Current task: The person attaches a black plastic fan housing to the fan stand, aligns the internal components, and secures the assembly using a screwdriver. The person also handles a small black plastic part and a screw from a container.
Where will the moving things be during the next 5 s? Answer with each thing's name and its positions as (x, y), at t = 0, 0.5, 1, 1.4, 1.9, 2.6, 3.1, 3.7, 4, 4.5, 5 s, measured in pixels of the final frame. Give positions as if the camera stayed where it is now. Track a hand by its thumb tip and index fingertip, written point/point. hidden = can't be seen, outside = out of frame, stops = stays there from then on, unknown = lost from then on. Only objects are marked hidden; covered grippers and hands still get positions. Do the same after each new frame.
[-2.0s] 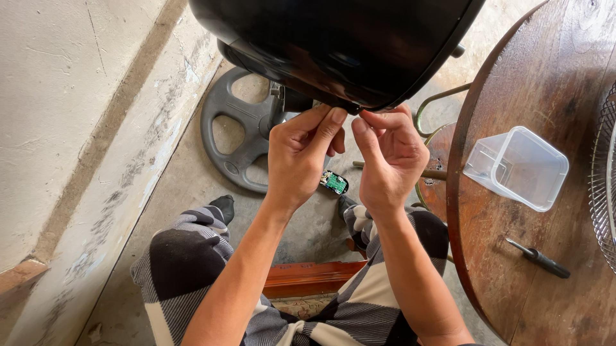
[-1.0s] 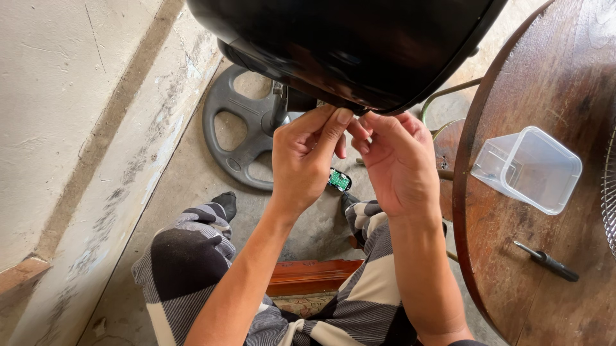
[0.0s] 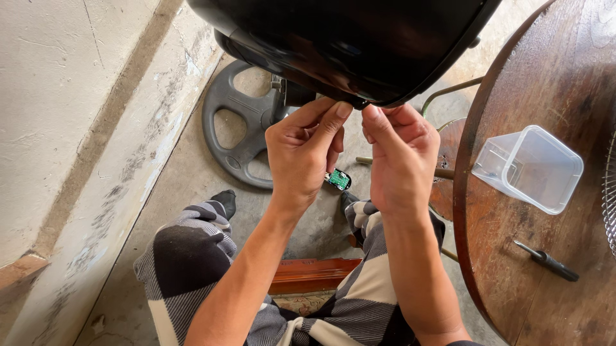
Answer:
black fan motor housing: (345, 44) (353, 48) (350, 47) (352, 46) (363, 46) (357, 49) (351, 51) stops
left hand: (345, 108)/(352, 100) (356, 121)/(357, 105) (356, 116)/(353, 95) (354, 118)/(350, 92) (365, 121)/(357, 91) (360, 112)/(336, 105) (357, 113)/(335, 115) (356, 116)/(337, 111) (352, 122)/(339, 112) (342, 123)/(321, 112) (364, 135)/(321, 124)
right hand: (372, 110)/(368, 107) (381, 112)/(383, 127) (378, 112)/(380, 98) (369, 109)/(380, 105) (376, 103)/(384, 100) (378, 105)/(374, 101) (376, 107)/(379, 96) (373, 114)/(375, 100) (376, 122)/(372, 115) (376, 115)/(373, 121) (394, 87)/(397, 68)

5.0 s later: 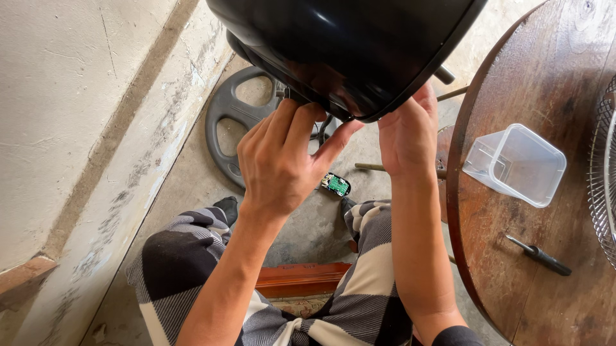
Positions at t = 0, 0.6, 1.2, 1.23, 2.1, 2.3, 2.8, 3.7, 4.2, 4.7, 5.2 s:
black fan motor housing: (346, 50) (352, 68) (353, 78) (353, 79) (352, 79) (352, 79) (352, 79) (352, 79) (352, 79) (352, 79) (376, 69)
black-handled screwdriver: (540, 255) (540, 255) (540, 255) (540, 255) (540, 255) (540, 255) (540, 255) (517, 271) (384, 248) (311, 205) (316, 201)
left hand: (359, 125)/(320, 115) (318, 148)/(279, 104) (276, 145)/(266, 105) (276, 145)/(265, 106) (309, 203)/(307, 191) (390, 249)/(387, 237) (507, 305)/(510, 291) (504, 268)/(525, 261) (370, 240)/(372, 219) (282, 174)/(294, 165) (277, 135)/(292, 135)
right hand: (388, 85)/(391, 67) (378, 111)/(396, 87) (367, 142)/(385, 117) (367, 143)/(384, 119) (404, 226)/(419, 195) (452, 266)/(468, 243) (540, 309)/(562, 297) (531, 288)/(545, 276) (393, 279)/(400, 256) (307, 235)/(313, 200) (308, 227)/(305, 192)

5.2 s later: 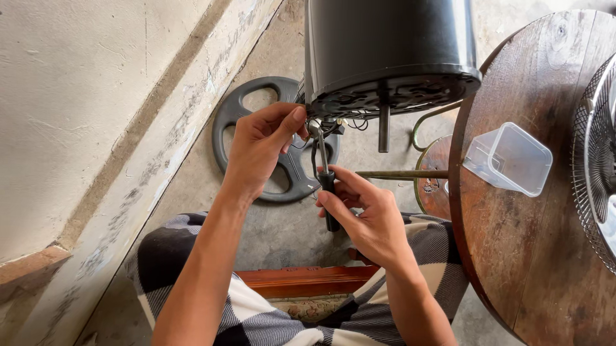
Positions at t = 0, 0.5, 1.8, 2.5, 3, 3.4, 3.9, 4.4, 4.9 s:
black-handled screwdriver: (327, 180) (337, 179) (355, 179) stops
left hand: (301, 112)/(312, 116) (311, 120)/(315, 128) (317, 123)/(319, 135) (321, 124)/(323, 135) (320, 128)/(323, 137) (320, 127)/(323, 138) (322, 128)/(323, 141) (322, 128)/(325, 139) (321, 125)/(324, 118)
right hand: (322, 197)/(320, 168) (333, 196)/(333, 166) (351, 185)/(362, 160) (355, 184)/(367, 159) (358, 182)/(367, 166) (353, 182)/(369, 164) (349, 184)/(366, 164) (353, 187)/(357, 169) (361, 181)/(353, 171)

